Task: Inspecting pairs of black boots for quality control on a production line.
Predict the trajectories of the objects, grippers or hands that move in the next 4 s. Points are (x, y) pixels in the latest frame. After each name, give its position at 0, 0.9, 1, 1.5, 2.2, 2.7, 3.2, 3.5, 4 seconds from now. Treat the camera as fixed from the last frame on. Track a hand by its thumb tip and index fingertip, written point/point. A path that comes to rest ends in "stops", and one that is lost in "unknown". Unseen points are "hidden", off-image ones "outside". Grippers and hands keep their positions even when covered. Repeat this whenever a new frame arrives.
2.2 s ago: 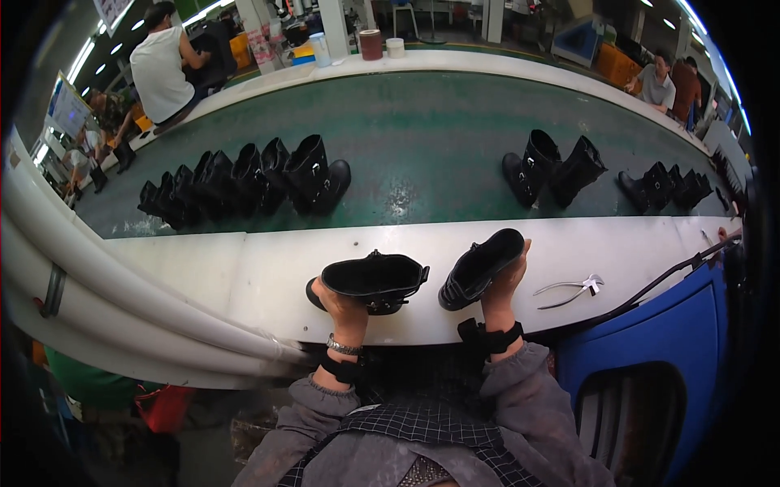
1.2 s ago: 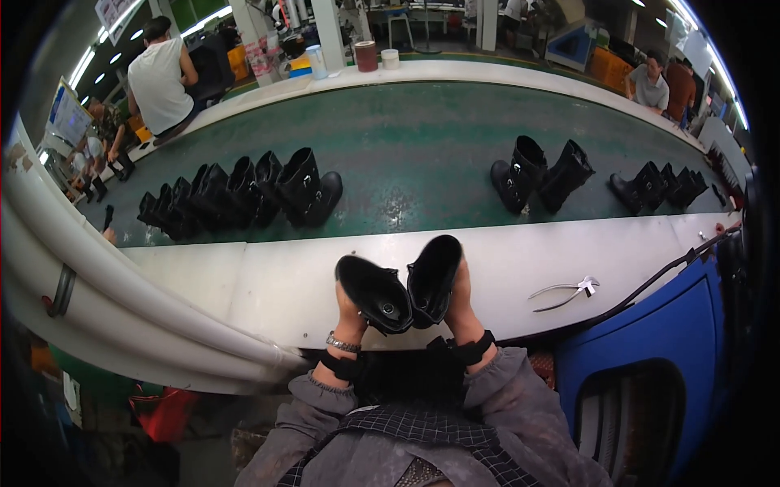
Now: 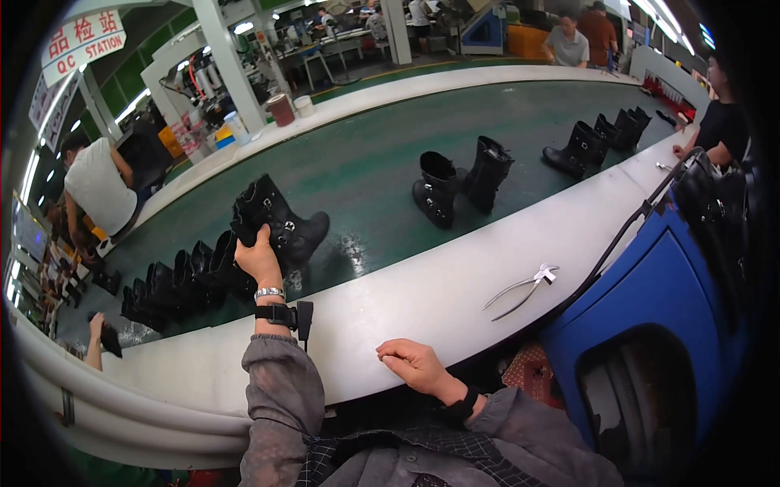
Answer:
black buckled boot: (258, 225) (264, 254) stops
black buckled boot: (284, 225) (289, 247) stops
black buckled boot: (436, 189) (436, 189) (429, 187) (457, 188) (384, 262) (364, 348) (311, 358) (330, 360) (335, 359)
black buckled boot: (487, 173) (487, 173) (487, 173) (491, 162) (409, 246) (422, 344) (444, 316) (433, 327) (438, 326)
left hand: (264, 225)/(257, 222) (386, 377)/(368, 352) (387, 375)/(366, 349) (392, 373)/(369, 344) (399, 368)/(361, 340) (400, 369)/(351, 342) (342, 367)/(334, 351) (354, 368)/(350, 352) (361, 370)/(356, 354)
right hand: (388, 360)/(381, 353) (427, 216)/(440, 171) (436, 200)/(446, 167) (486, 182)/(489, 171) (407, 242)/(421, 236) (437, 390)/(477, 317) (433, 343)/(430, 325) stops

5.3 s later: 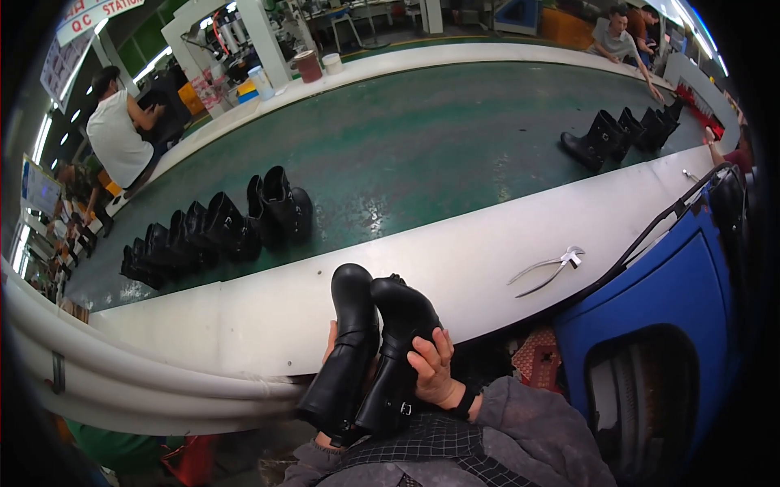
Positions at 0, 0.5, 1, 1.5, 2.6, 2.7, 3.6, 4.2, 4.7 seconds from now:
black buckled boot: (344, 351) (350, 355) (352, 313) (351, 316) (355, 299) (359, 307) (338, 215) (278, 196) (269, 197)
black buckled boot: (400, 351) (401, 346) (399, 302) (408, 298) (430, 278) (413, 295) (378, 232) (318, 193) (311, 195)
left hand: (354, 363)/(338, 344) (360, 362)/(343, 351) (387, 343)/(365, 324) (364, 297)/(371, 296) (329, 299)/(346, 279) (347, 293)/(354, 275) (360, 230)/(352, 220) (309, 204)/(299, 202) outside/(447, 475)
right hand: (409, 362)/(408, 355) (411, 364)/(410, 359) (395, 351)/(399, 301) (404, 266)/(388, 278) (462, 263)/(434, 254) (429, 270)/(400, 267) (404, 313)/(407, 276) (398, 315)/(393, 296) (403, 321)/(400, 310)

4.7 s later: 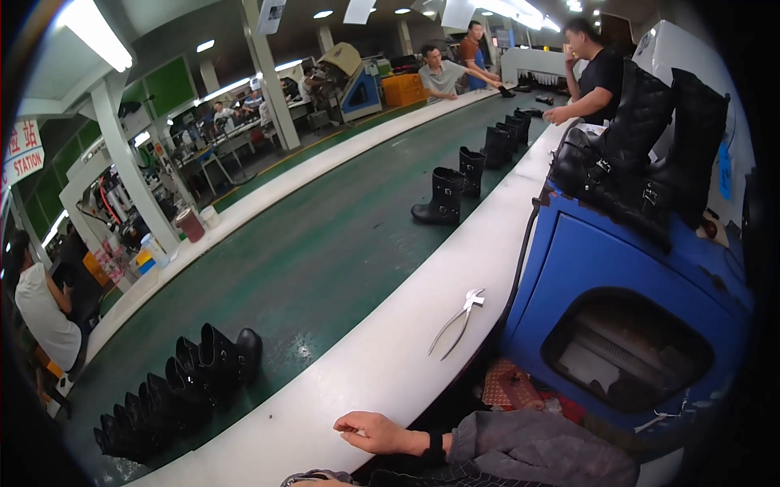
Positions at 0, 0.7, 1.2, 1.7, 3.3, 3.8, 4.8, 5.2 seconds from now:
black quilted buckled boot: (634, 119) (634, 119) (634, 119) (634, 119) (646, 114) (665, 104) (438, 280) (406, 317)
right hand: (345, 435)/(339, 427) (350, 440)/(341, 431) (365, 420)/(357, 409) (577, 263)/(590, 229) (646, 95)/(640, 112) (686, 101)/(666, 105) (509, 280)/(473, 277) (482, 297)/(447, 301)

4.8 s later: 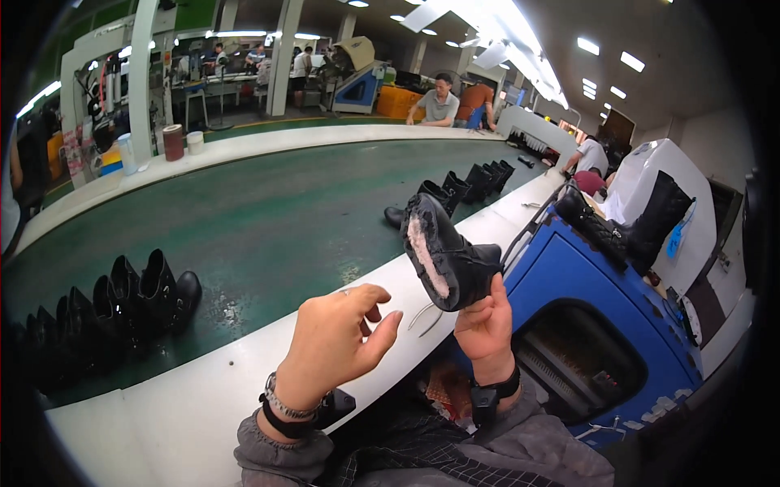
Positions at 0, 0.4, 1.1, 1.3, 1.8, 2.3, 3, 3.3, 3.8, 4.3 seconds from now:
black quilted buckled boot: (448, 256) (423, 275) (434, 274) (433, 275) (465, 292) (456, 307) (453, 314) (464, 329) (389, 356) (393, 352)
left hand: (395, 316)/(384, 302) (416, 299)/(393, 297) (425, 308)/(413, 308) (440, 323)/(439, 317) (464, 372)/(489, 326) (443, 348)/(432, 345) (435, 337)/(423, 327) (413, 323)/(394, 263) (322, 259)/(372, 268) (320, 261)/(369, 273)
right hand: (500, 273)/(474, 262) (473, 283)/(446, 278) (478, 282)/(438, 278) (465, 288)/(427, 284) (450, 312)/(432, 305) (455, 302)/(430, 294) (471, 300)/(443, 296) (500, 324)/(480, 297) (383, 396)/(368, 393) (383, 395)/(363, 394)

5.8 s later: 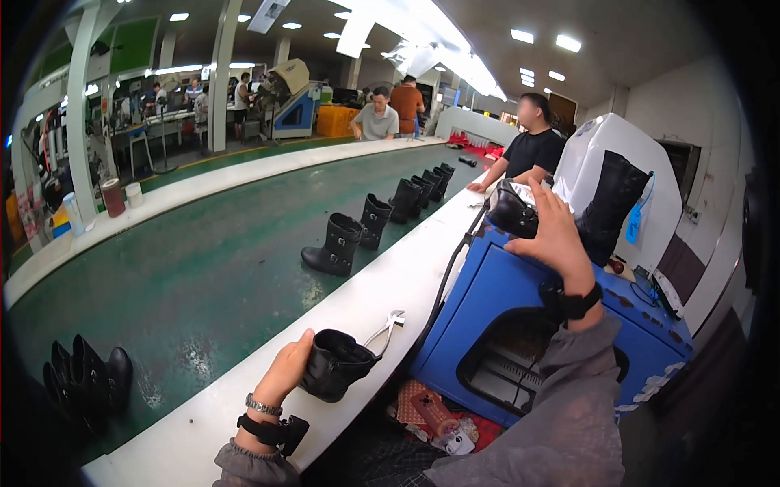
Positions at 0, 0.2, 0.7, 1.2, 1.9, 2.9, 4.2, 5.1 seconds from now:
black quilted buckled boot: (336, 364) (334, 363) (309, 377) (228, 364) (227, 365) (316, 381) (274, 367) (293, 365)
black quilted buckled boot: (517, 212) (509, 214) (468, 262) (367, 345) (350, 341) (351, 341) (373, 365) (330, 345)
left hand: (311, 333)/(323, 355) (304, 329)/(325, 352) (265, 334)/(298, 361) (179, 315)/(200, 352) (155, 315)/(202, 358) (367, 377)/(355, 390) (243, 326)/(263, 347) (268, 320)/(282, 354)
right hand: (514, 245)/(532, 184) (514, 252)/(524, 204) (471, 297)/(508, 243) (366, 379)/(357, 352) (351, 387)/(353, 348) (374, 342)/(357, 324) (408, 370)/(422, 349) (324, 397)/(311, 363)

